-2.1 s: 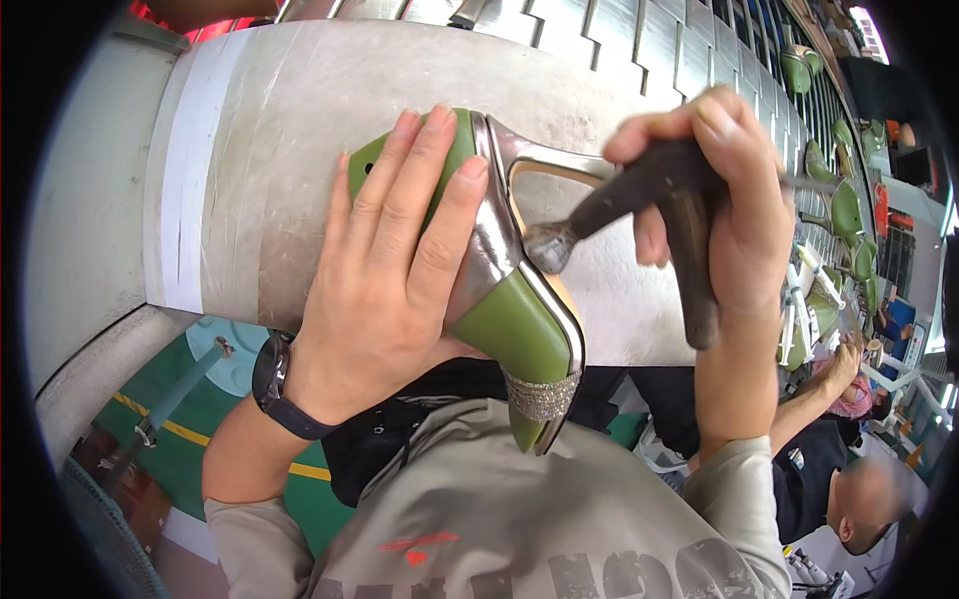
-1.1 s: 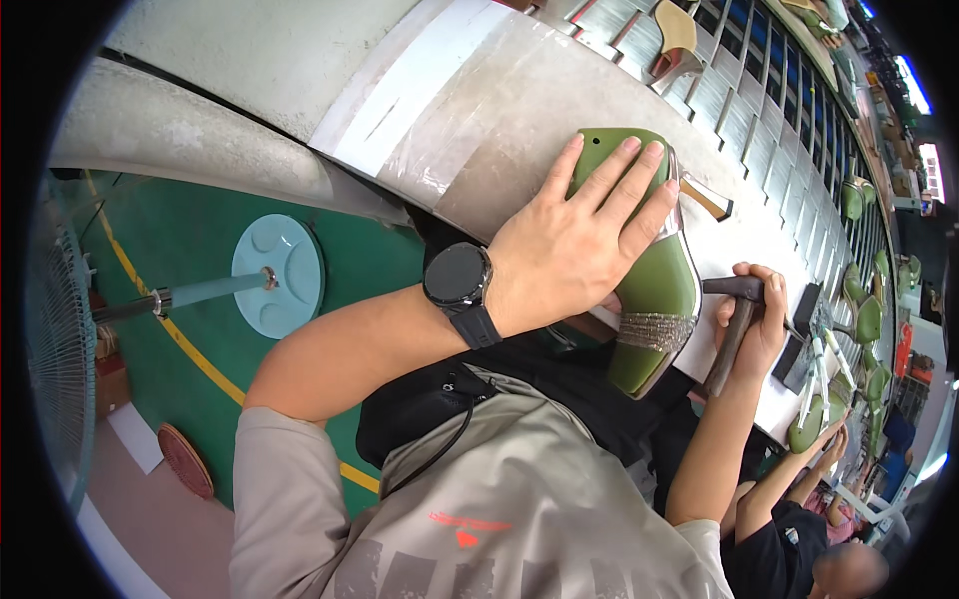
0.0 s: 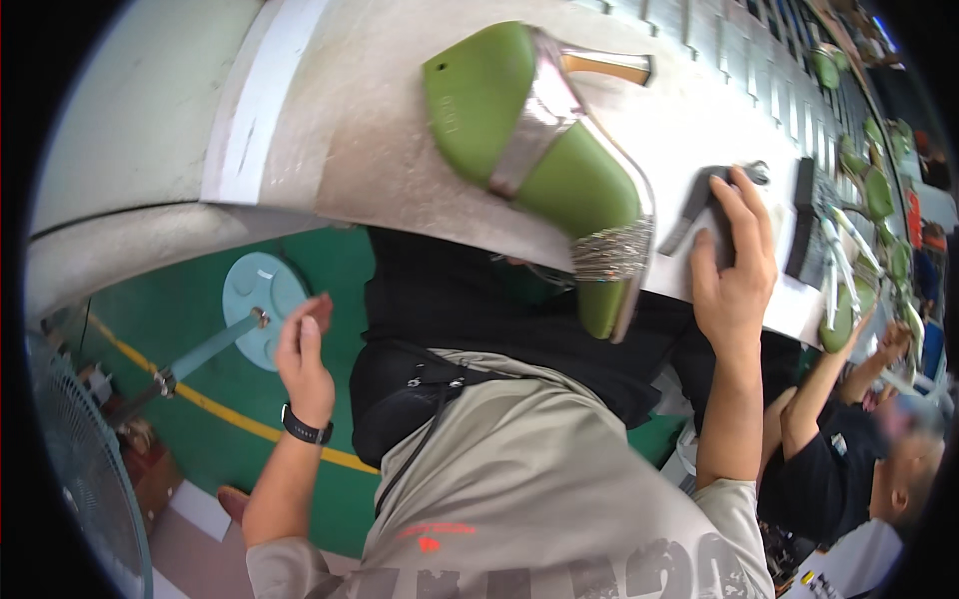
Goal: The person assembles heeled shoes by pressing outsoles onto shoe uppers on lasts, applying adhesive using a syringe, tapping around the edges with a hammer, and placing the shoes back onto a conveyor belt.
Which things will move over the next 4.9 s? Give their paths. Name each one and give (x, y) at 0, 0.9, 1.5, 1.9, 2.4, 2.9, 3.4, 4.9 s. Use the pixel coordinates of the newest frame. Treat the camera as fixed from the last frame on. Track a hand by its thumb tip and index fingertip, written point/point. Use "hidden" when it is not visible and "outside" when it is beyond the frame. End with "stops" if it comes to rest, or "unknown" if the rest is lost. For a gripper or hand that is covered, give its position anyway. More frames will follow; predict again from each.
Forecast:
green-lasted heeled shoe with silver straps: (547, 157) (547, 157) (547, 157) (514, 183) outside (721, 13) (767, 36) (767, 36)
dark cobbler's hammer: (710, 202) (701, 195) (757, 200) stops
strapped shoe upper on green last: hidden hidden outside outside outside outside outside (540, 59)
tan outsole with silver heel: outside outside outside outside outside outside outside (675, 99)
left hand: (311, 316)/(322, 295) (344, 355)/(377, 359) (346, 321)/(353, 333) (450, 231)/(459, 189) (785, 8)/outside (713, 15)/outside (674, 8)/(700, 7) (409, 166)/(427, 47)
right hand: (719, 230)/(721, 179) (701, 224)/(717, 183) (656, 263)/(705, 211) (554, 270)/(576, 154) (663, 210)/(686, 171) (720, 211)/(734, 186) (725, 135)/(779, 80) (662, 179)/(684, 175)

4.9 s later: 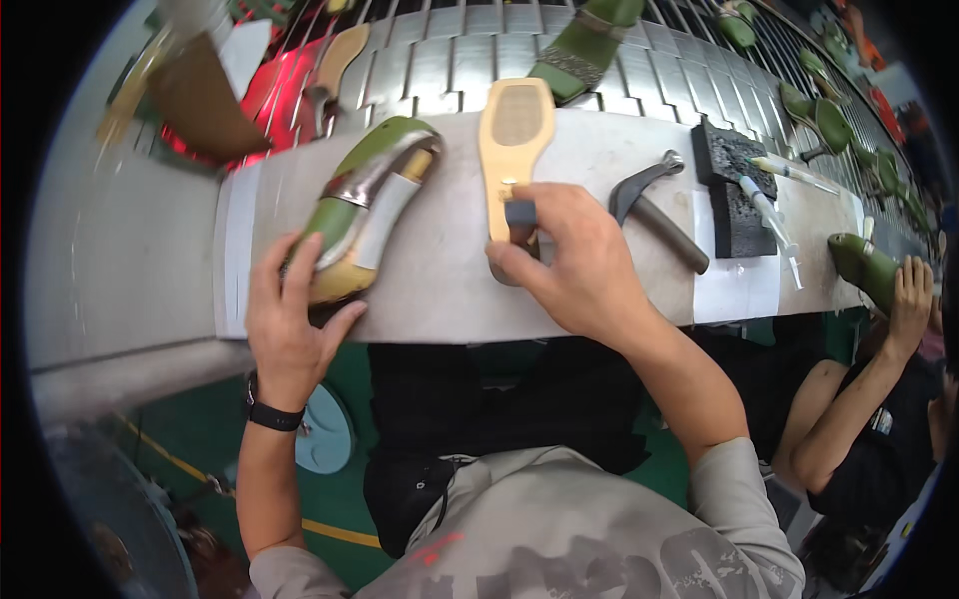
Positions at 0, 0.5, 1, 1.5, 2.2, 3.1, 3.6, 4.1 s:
strapped shoe upper on green last: (364, 207) (340, 242) (374, 290) (346, 361) (308, 334) (248, 460) (299, 434) (325, 399)
tan outsole with silver heel: (514, 162) (487, 171) (493, 187) (541, 340) (459, 418) (414, 460) (450, 444) (459, 450)
left hand: (337, 294)/(304, 226) (311, 303)/(285, 273) (424, 358)/(432, 355) (425, 391)/(415, 349) (342, 373)/(366, 196) (378, 557)/(360, 333) (404, 530)/(429, 293) (210, 452)/(435, 280)
right hand: (503, 244)/(530, 228) (449, 179)/(471, 232) (488, 254)/(511, 218) (620, 388)/(584, 357) (444, 447)/(414, 437) (422, 489)/(414, 482) (463, 483)/(433, 464) (476, 459)/(439, 428)

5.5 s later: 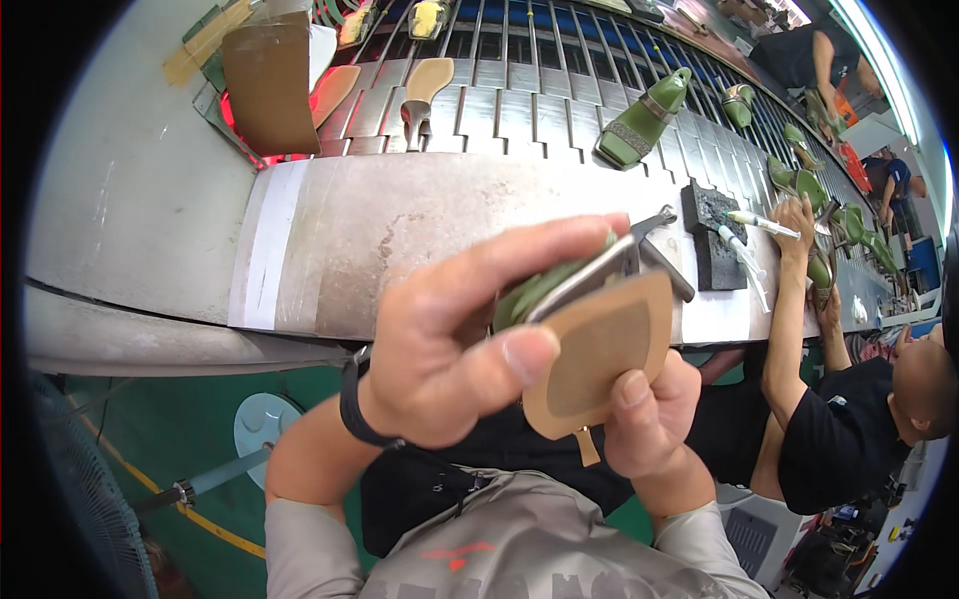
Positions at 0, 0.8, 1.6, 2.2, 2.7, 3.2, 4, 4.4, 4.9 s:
strapped shoe upper on green last: (547, 288) (464, 329) (485, 249) (492, 244) (492, 260) (485, 313) (488, 306) (498, 287) (507, 288)
tan outsole with silver heel: (596, 359) (452, 409) (479, 318) (493, 314) (560, 298) (526, 321) (519, 304) (542, 271) (551, 275)
left hand: (554, 335)/(583, 214) (386, 313)/(390, 273) (446, 316)/(454, 276) (467, 301)/(470, 288) (557, 184)/(548, 164) (510, 229)/(523, 221) (502, 181)/(524, 210) (539, 158)/(537, 174) (546, 160)/(540, 181)
right hand: (614, 368)/(583, 364) (486, 435)/(503, 426) (510, 309)/(525, 294) (519, 306)/(530, 288) (647, 264)/(656, 208) (532, 356)/(527, 289) (532, 281)/(526, 237) (545, 210)/(557, 191) (539, 222)/(556, 194)

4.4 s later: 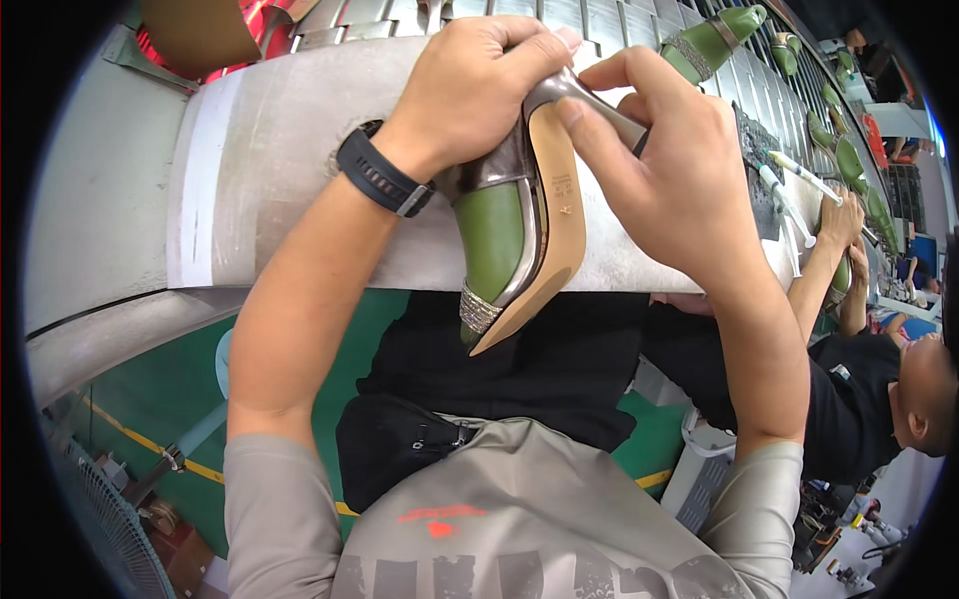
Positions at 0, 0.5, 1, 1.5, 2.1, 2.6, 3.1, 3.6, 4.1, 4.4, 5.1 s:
strapped shoe upper on green last: (494, 210) (508, 213) (503, 218) (509, 228) (512, 220) (499, 213) (466, 183) (473, 180) (495, 163) (499, 166) (506, 171)
tan outsole with silver heel: (559, 195) (571, 202) (565, 206) (572, 209) (576, 205) (564, 209) (492, 225) (494, 220) (504, 207) (505, 212) (534, 202)
left hand: (568, 42)/(558, 64) (579, 46)/(564, 73) (576, 49)/(567, 68) (535, 20)/(534, 51) (565, 29)/(564, 54) (565, 108)/(532, 39) (475, 270)/(445, 176) (488, 276)/(452, 186) (481, 251)/(491, 147) (480, 254)/(496, 155) (511, 206)/(504, 105)
right hand: (576, 114)/(594, 90) (566, 129)/(588, 94) (548, 167)/(574, 167) (558, 184)/(566, 157) (551, 166)/(577, 166) (521, 148)/(547, 127) (491, 231)/(498, 148) (491, 227)/(503, 153) (521, 206)/(527, 117) (518, 186)/(521, 121) (545, 199)/(549, 111)

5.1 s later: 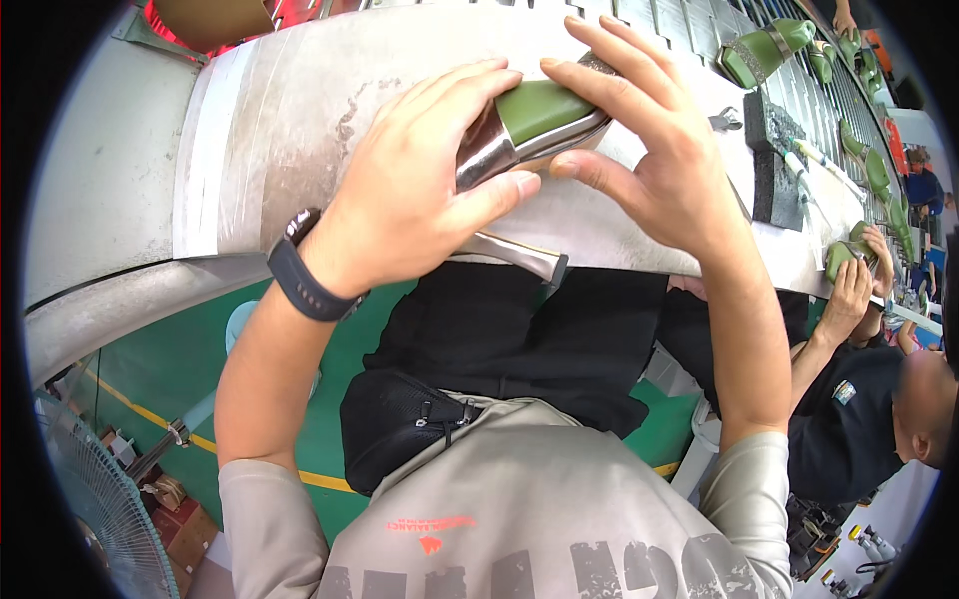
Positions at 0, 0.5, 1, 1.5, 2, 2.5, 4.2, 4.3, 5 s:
dark cobbler's hammer: (724, 126) (706, 140) (776, 133) (741, 37) outside (725, 89) (561, 256) (642, 196) (684, 96)
strapped shoe upper on green last: (512, 132) (531, 117) (550, 98) (561, 108) (556, 99) (563, 103) (495, 130) (498, 129) (463, 6)
tan outsole with silver heel: (542, 165) (569, 146) (580, 136) (599, 122) (585, 129) (582, 140) (521, 163) (510, 163) (539, 19)
left hand: (518, 169)/(510, 63) (520, 167)/(519, 64) (582, 97)/(554, 36) (569, 134)/(560, 40) (566, 112)/(552, 44) (566, 85)/(554, 49) (491, 78)/(493, 69) (512, 80)/(496, 60) (533, 72)/outside
right hand: (554, 163)/(558, 70) (686, 152)/(712, 116) (691, 129)/(695, 97) (672, 69)/(653, 59) outside/(634, 7) (663, 128)/(651, 90) (493, 256)/(492, 204) (560, 208)/(562, 169) (636, 58)/(619, 58)

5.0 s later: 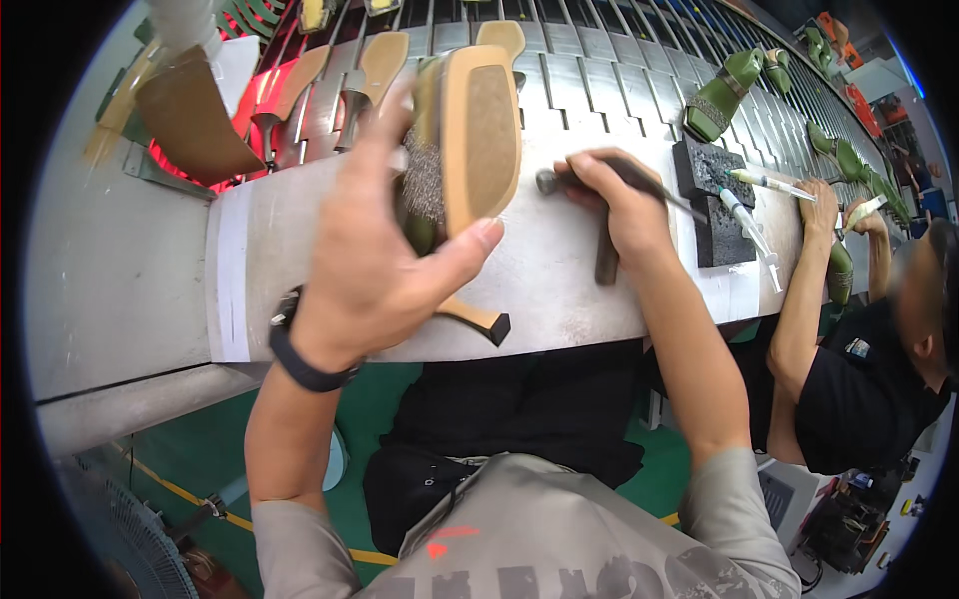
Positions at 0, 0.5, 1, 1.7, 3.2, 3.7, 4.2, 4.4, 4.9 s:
dark cobbler's hammer: (617, 187) (721, 332) (739, 468) (562, 429) (539, 379) (509, 231) (443, 192) (442, 181) (412, 179)
strapped shoe upper on green last: (424, 172) (444, 260) (421, 346) (390, 295) (394, 289) (402, 289) (401, 292) (398, 291) (408, 284)
tan outsole with silver heel: (479, 172) (491, 256) (541, 380) (449, 285) (435, 270) (442, 272) (453, 282) stops
left hand: (483, 216)/(424, 90) (512, 299)/(500, 124) (562, 340)/(549, 251) (491, 348)/(423, 319) (452, 343)/(444, 332) (459, 357)/(448, 348) (468, 370)/(458, 360) (484, 359)/(440, 338) (474, 349)/(460, 346)
right hand: (580, 156)/(568, 157) (686, 319)/(676, 242) (614, 553)/(670, 350) (515, 426)/(515, 394) (497, 390)/(497, 345) (475, 253)/(483, 257) (393, 212)/(410, 213) (372, 195)/(383, 195) (380, 130)/(392, 166)

